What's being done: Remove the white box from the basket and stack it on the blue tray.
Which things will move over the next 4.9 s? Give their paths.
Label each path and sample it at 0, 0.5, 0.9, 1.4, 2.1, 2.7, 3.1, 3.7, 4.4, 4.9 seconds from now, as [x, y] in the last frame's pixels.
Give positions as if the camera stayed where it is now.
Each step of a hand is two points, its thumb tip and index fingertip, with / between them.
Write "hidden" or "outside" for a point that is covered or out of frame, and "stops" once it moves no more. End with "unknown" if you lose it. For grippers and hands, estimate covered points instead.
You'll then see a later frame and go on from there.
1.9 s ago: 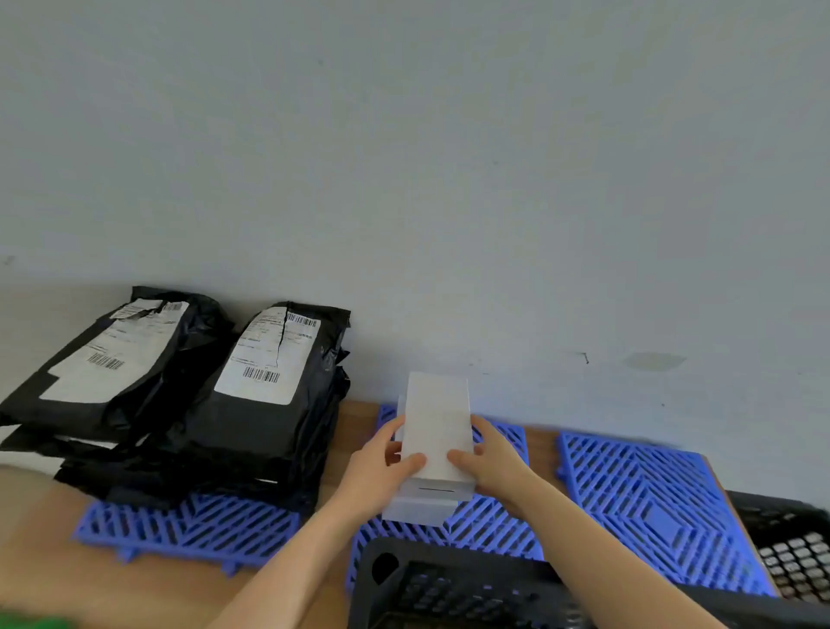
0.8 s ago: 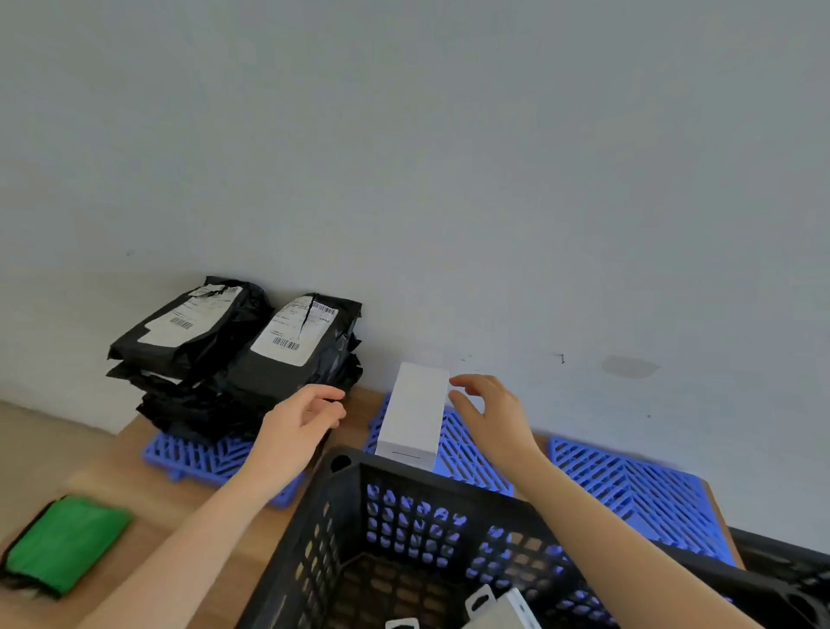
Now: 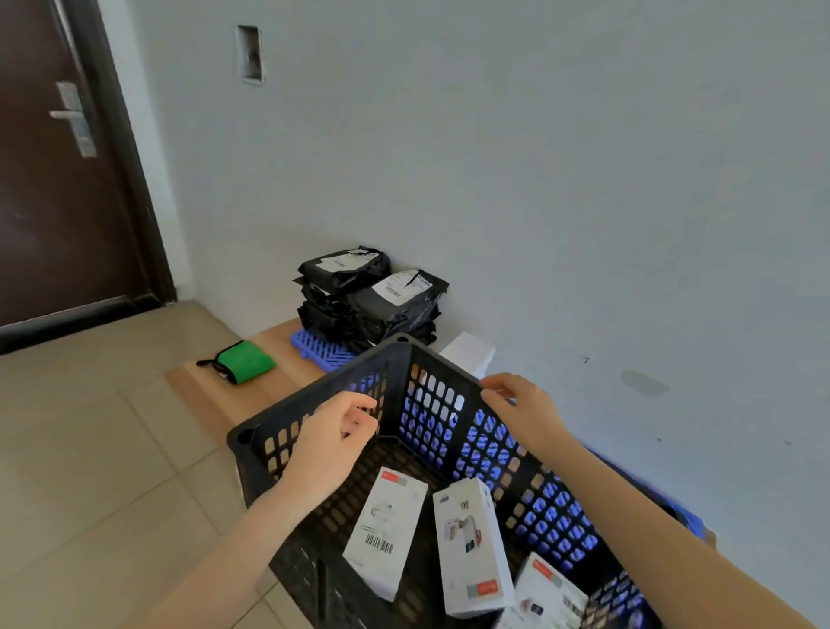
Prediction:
black plastic basket: [434, 512] [434, 514] [433, 520] [417, 502] [362, 457] [357, 444] [360, 446] [331, 425] stops
white product box with barcode label: [385, 529] [385, 529] [385, 529] [385, 529] [385, 529] [385, 529] [385, 529] [301, 457] [306, 467] [326, 378]
left hand: [374, 418]/[379, 405] [360, 497]/[342, 463] [419, 586]/[360, 552] [361, 553]/[314, 514] [267, 457]/[228, 421] [284, 447]/[242, 406] [297, 420]/[286, 390] [305, 409]/[297, 385] [303, 424]/[294, 414] [316, 362]/[314, 340]
right hand: [486, 391]/[480, 383] [503, 417]/[496, 391] [554, 458]/[536, 413] [530, 426]/[506, 396] [450, 373]/[428, 346] [435, 374]/[426, 345] [421, 362]/[413, 348] [344, 402]/[355, 387] [314, 431]/[334, 417] [336, 367]/[358, 345]

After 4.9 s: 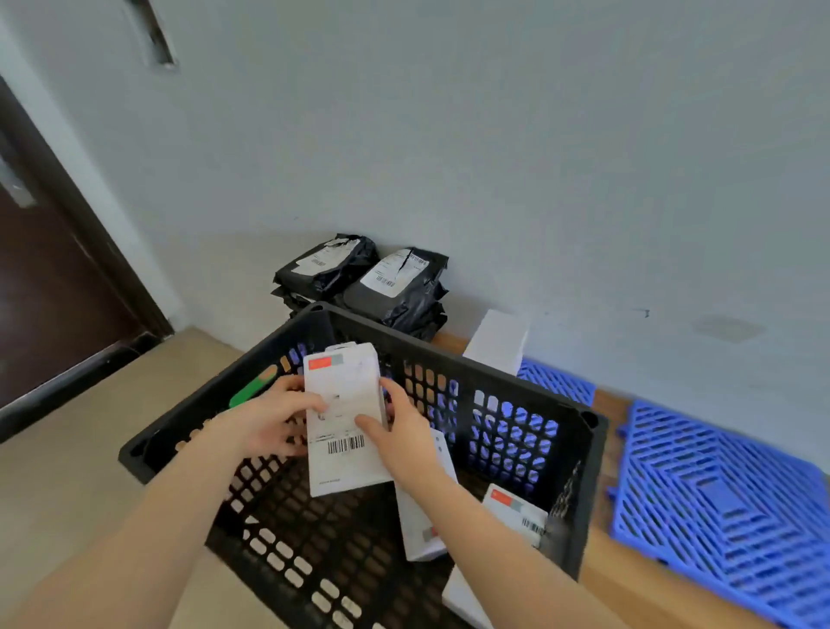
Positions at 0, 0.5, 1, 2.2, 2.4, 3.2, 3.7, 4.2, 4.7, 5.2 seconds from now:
white product box with barcode label: [346, 419] [588, 377] [800, 420] [755, 477] [745, 500] stops
white product box with device picture: [425, 512] [425, 512] [425, 512] [425, 512] [425, 512] [425, 512] [427, 495] [402, 472] [571, 380] outside
left hand: [330, 414]/[320, 382] [562, 353]/[535, 323] [804, 426]/[767, 374] [746, 447]/[727, 424] [747, 404]/[750, 387] [393, 449]/[374, 427] [412, 472]/[383, 461] [393, 455]/[367, 442] [541, 397]/[539, 333] outside/[829, 391]
right hand: [355, 415]/[375, 376] [624, 375]/[637, 331] outside [803, 482]/[827, 474] [821, 454]/[824, 437] [442, 415]/[446, 391] [418, 475]/[437, 444] [402, 455]/[414, 416] [610, 375]/[636, 339] outside

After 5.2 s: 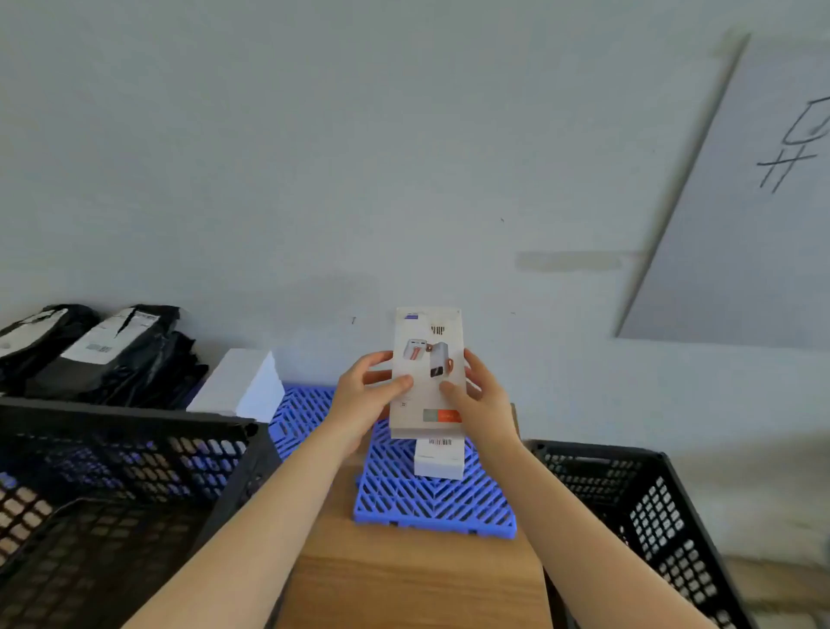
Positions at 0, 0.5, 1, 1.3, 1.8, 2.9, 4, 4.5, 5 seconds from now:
white product box with device picture: [427, 371] [447, 408] [440, 418] [440, 414] [437, 430] stops
white product box with picture and barcodes: [200, 601] [200, 601] [200, 601] [200, 601] [200, 601] [200, 601] [182, 583] [154, 566] [50, 543]
left hand: [410, 377]/[394, 352] [435, 412]/[428, 395] [428, 424]/[424, 405] [428, 414]/[416, 400] [321, 348]/[325, 338] [153, 500]/[153, 475] [186, 570]/[205, 513] [138, 575]/[168, 524] [44, 564]/[83, 485]
right hand: [445, 382]/[463, 350] [458, 416]/[473, 397] [451, 426]/[466, 408] [454, 410]/[473, 396] [386, 380]/[384, 369] [170, 458]/[196, 434] [211, 567]/[250, 531] [155, 585]/[202, 579] [85, 551]/[132, 533]

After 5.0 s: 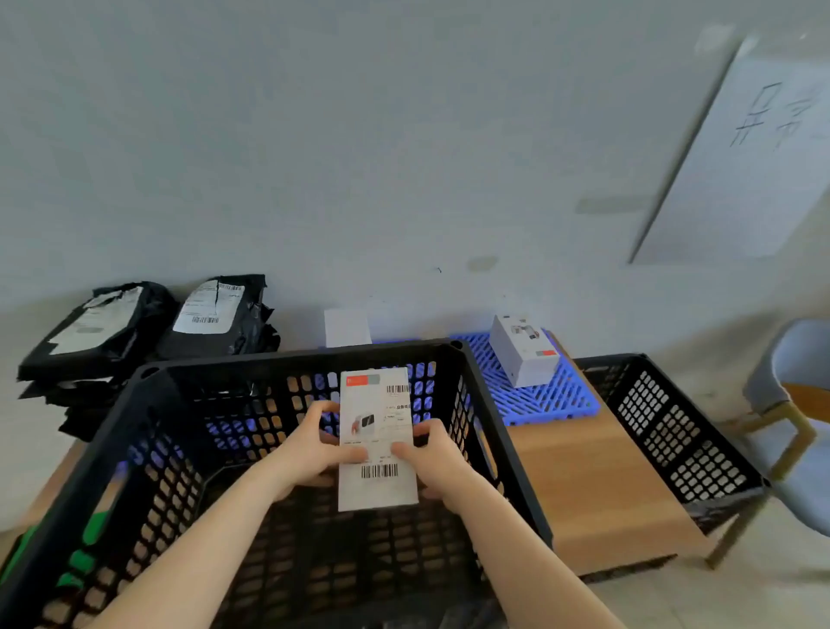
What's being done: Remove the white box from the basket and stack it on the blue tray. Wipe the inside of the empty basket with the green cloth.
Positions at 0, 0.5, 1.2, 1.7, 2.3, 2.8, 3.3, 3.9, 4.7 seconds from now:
white product box with picture and barcodes: [376, 438] [552, 353] [578, 306] [539, 317] [529, 320] stops
left hand: [367, 459]/[344, 407] [533, 360]/[493, 322] [576, 312]/[551, 295] [536, 325]/[523, 315] [528, 326]/[511, 320] [527, 291]/[526, 287] [496, 307]/[497, 297] [231, 577]/[243, 547] outside
right hand: [394, 443]/[411, 429] [567, 376]/[577, 350] [593, 315]/[593, 302] [555, 326]/[552, 317] [547, 326]/[548, 319] [582, 301]/[578, 297] [578, 317]/[569, 311] [415, 497]/[399, 462] outside

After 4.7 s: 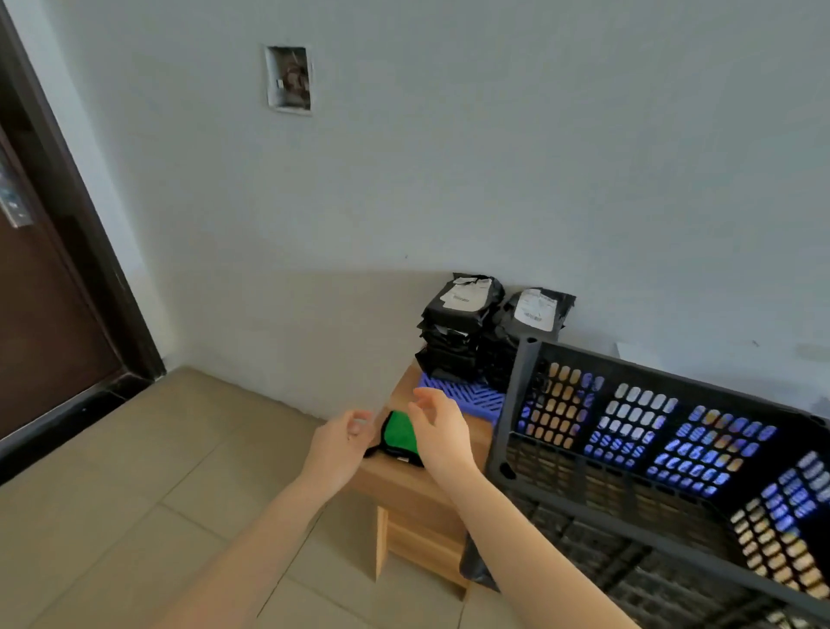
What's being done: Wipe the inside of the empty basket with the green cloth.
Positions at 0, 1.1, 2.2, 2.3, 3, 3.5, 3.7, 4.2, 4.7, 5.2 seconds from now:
green cloth with black trim: [401, 434] [391, 448] [454, 377] [494, 401] [572, 519] [567, 509] [592, 519] outside [627, 536] [648, 543]
left hand: [369, 427]/[373, 419] [357, 486]/[368, 459] [416, 371]/[426, 350] [441, 391]/[451, 368] [503, 507]/[521, 461] [509, 532]/[514, 465] [524, 546]/[523, 468] [518, 540]/[531, 463] [507, 522]/[517, 444] [499, 521]/[523, 455]
right hand: [413, 403]/[415, 387] [386, 496]/[385, 472] [475, 397]/[478, 365] [516, 423]/[516, 387] [528, 530]/[558, 478] [532, 504]/[539, 480] [565, 520]/[571, 495] outside [593, 528]/[591, 507] [624, 552]/[623, 511]

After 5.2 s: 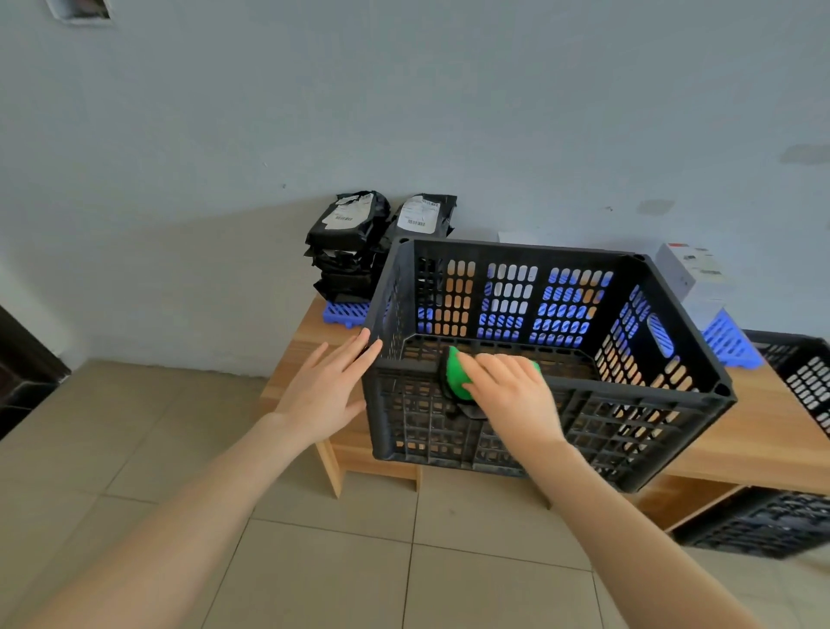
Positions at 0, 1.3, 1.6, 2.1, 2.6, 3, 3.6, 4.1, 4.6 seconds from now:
green cloth with black trim: [488, 377] [666, 399] [705, 400] [541, 384] [674, 397] [452, 373] [545, 383] [682, 396] [405, 367]
left hand: [369, 395]/[378, 333] [383, 399]/[407, 343] [377, 407]/[409, 345] [375, 411]/[406, 345] [377, 407]/[406, 343] [369, 383]/[378, 309] [371, 395]/[392, 340] [379, 389]/[382, 329] [339, 377]/[361, 318]
right hand: [471, 389]/[466, 358] [647, 409]/[642, 373] [673, 412]/[670, 381] [532, 413]/[520, 366] [647, 412]/[644, 376] [430, 406]/[421, 365] [532, 412]/[518, 365] [650, 410]/[646, 378] [396, 404]/[381, 366]

